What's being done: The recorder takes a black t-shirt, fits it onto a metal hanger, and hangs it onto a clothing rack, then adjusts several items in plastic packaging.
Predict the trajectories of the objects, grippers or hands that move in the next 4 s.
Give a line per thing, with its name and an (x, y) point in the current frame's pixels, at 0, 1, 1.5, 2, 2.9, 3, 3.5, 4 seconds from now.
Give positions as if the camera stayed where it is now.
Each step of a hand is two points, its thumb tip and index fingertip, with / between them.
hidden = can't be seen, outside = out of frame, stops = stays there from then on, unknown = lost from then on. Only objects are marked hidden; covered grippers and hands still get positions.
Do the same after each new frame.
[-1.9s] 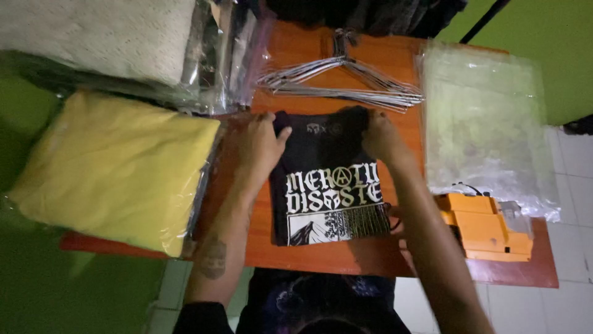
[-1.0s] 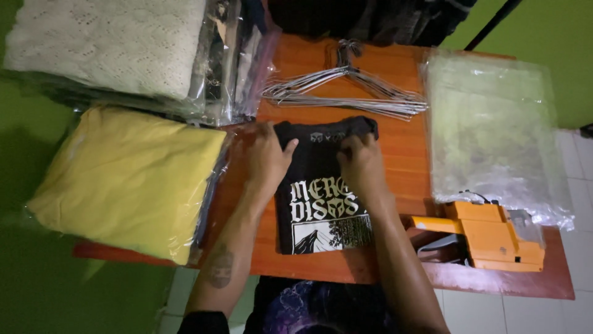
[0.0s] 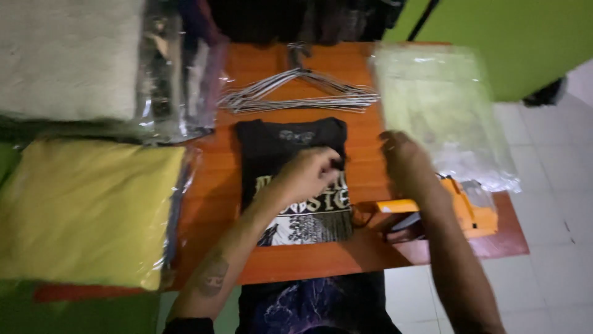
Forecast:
orange price label gun: (454, 210) (428, 206) (364, 156) (310, 124) (286, 122) (286, 121) (282, 110) (276, 112)
left hand: (334, 171)/(332, 157) (390, 202)/(379, 203) (303, 160)/(301, 155) (237, 128)/(252, 101) (240, 131)/(213, 106) (242, 134)/(213, 103) (242, 118)/(216, 92) (225, 115)/(210, 95)
right hand: (389, 151)/(383, 140) (476, 161)/(470, 150) (428, 164)/(412, 127) (359, 144)/(367, 108) (359, 137)/(367, 124) (360, 136)/(366, 123) (353, 126)/(359, 114) (354, 130)/(358, 114)

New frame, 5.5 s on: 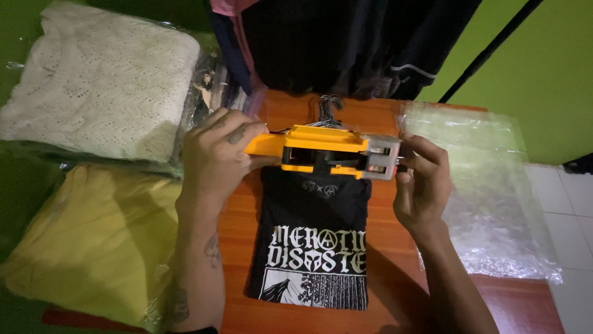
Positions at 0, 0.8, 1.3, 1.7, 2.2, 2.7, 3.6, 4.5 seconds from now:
left hand: (284, 157)/(262, 127) (285, 158)/(262, 130) (283, 158)/(262, 127) (283, 151)/(262, 127) (286, 156)/(264, 127) (253, 129)/(259, 125) (286, 158)/(264, 128) (283, 158)/(262, 125)

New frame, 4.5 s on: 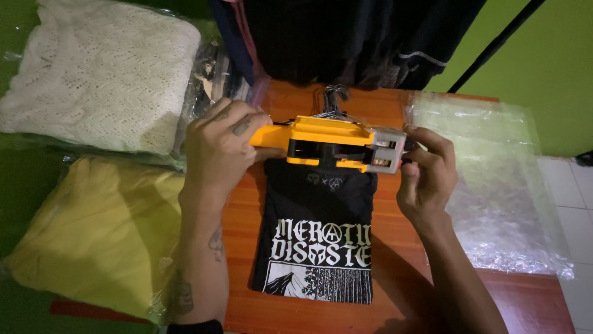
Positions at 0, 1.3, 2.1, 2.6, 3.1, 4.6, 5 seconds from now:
left hand: (287, 151)/(266, 117) (287, 147)/(265, 116) (288, 149)/(267, 117) (279, 142)/(264, 117) (283, 148)/(263, 116) stops

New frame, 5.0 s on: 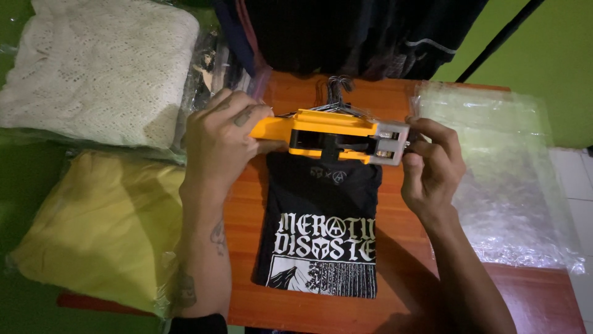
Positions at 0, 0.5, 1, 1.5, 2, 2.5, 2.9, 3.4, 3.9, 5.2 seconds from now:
left hand: (288, 145)/(270, 111) (265, 131)/(266, 114) (246, 115)/(266, 112) (249, 114)/(269, 111) (249, 113)/(268, 111) (250, 116)/(267, 109) (249, 113)/(268, 110) (269, 122)/(271, 112) (272, 123)/(270, 110) (252, 112)/(270, 110)

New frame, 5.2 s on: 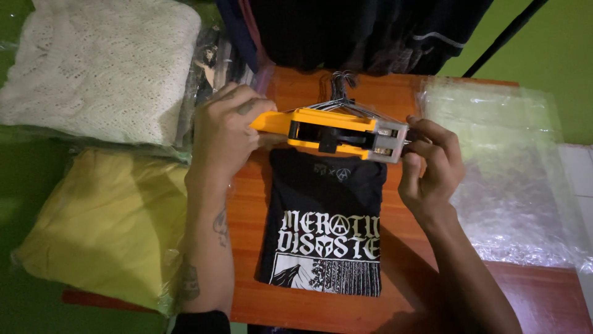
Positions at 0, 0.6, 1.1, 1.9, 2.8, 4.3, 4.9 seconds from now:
left hand: (255, 110)/(273, 107) (254, 111)/(271, 106) (256, 113)/(270, 107) (259, 113)/(272, 108) (259, 111)/(273, 107) (280, 120)/(275, 105) (271, 114)/(274, 105)

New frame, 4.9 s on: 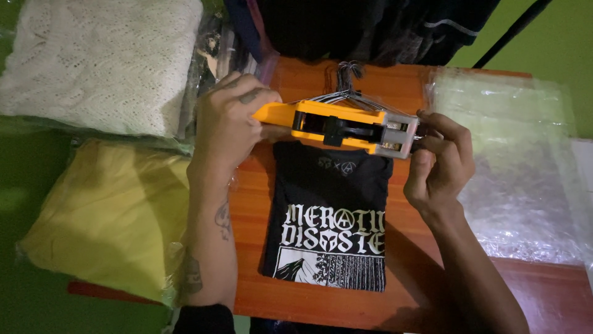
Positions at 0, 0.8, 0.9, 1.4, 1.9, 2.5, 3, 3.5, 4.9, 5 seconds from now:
folded black printed t-shirt: (329, 215) (329, 215) (329, 215) (329, 215) (329, 215) (329, 215) (320, 213) (317, 214) (320, 217) (320, 217)
orange price label gun: (337, 126) (340, 126) (338, 126) (343, 124) (347, 128) (305, 137) (298, 149) (302, 153) (307, 159) (307, 159)
left hand: (273, 107)/(276, 98) (269, 105)/(278, 97) (287, 117)/(278, 98) (265, 104)/(279, 98) (269, 144)/(289, 111) (278, 170)/(276, 157) (275, 172)/(277, 162) (269, 168)/(262, 172) (253, 179)/(265, 149) (253, 177)/(261, 152)
right hand: (422, 145)/(421, 141) (417, 145)/(420, 139) (421, 146)/(421, 138) (418, 148)/(429, 134) (394, 147)/(407, 129) (395, 152)/(391, 138) (392, 159)/(374, 146) (390, 159)/(368, 146) (368, 150)/(364, 140) (370, 152)/(365, 143)

